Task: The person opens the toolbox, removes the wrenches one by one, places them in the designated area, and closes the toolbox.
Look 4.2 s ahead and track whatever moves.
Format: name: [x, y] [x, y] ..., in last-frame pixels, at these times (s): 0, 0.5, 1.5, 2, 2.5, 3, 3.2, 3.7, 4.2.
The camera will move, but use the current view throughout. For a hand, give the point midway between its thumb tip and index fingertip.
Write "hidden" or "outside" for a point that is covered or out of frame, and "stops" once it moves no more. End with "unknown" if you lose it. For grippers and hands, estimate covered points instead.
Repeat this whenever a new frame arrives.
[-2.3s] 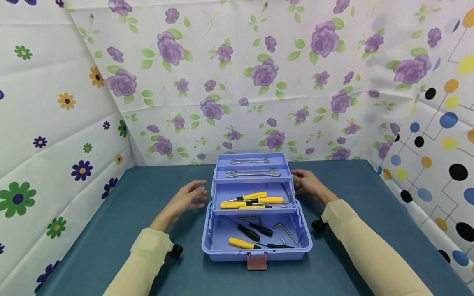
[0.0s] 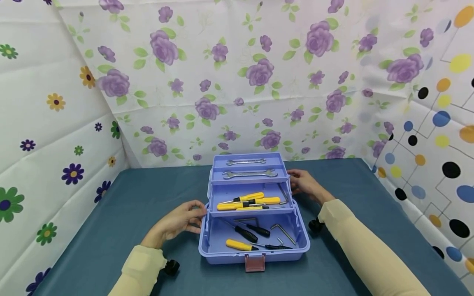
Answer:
right hand: [283, 173] [283, 168] [284, 152] [279, 143] [270, 143] [262, 147] [259, 148] [252, 148] [248, 149]

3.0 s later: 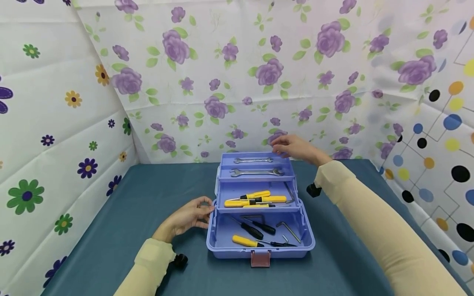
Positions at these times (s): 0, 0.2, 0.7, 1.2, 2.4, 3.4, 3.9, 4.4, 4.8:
right hand: [269, 146] [266, 147] [259, 147] [256, 147] [255, 159] stops

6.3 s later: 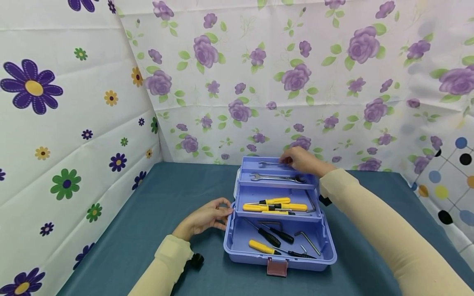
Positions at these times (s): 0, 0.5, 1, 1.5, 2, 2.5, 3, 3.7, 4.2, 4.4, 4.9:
small silver wrench: [278, 164] [278, 157] [280, 151] [284, 148] [289, 148] [295, 146] [306, 143] [329, 146] [340, 149] [345, 150] [356, 154]
right hand: [281, 163] [280, 159] [281, 156] [283, 153] [287, 150] [291, 150] [303, 146] [324, 149] [335, 151] [339, 152] [349, 157]

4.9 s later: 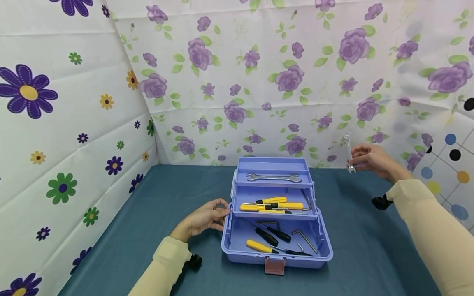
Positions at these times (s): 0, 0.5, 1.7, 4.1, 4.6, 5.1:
small silver wrench: [350, 153] [356, 156] [370, 172] hidden [376, 199] [376, 199]
right hand: [343, 156] [349, 159] [363, 175] unknown

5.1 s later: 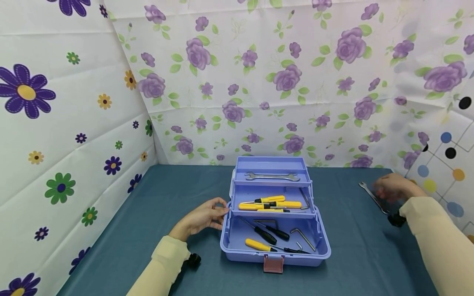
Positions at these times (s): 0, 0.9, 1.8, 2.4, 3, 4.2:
right hand: [367, 185] [350, 170] [334, 160] [324, 155] [308, 151] [280, 164]

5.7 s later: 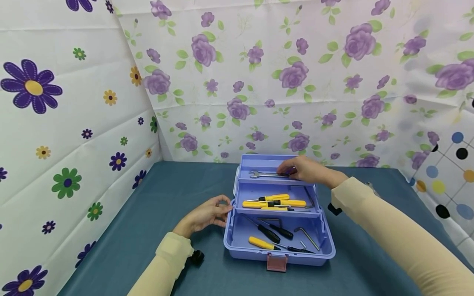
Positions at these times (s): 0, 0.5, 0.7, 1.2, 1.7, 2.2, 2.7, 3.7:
large silver wrench: [276, 175] [276, 175] [276, 174] [276, 172] [277, 171] [277, 170] [277, 170] [277, 158]
right hand: [279, 174] [279, 173] [279, 174] [279, 172] [278, 171] [278, 169] [278, 170] [282, 161]

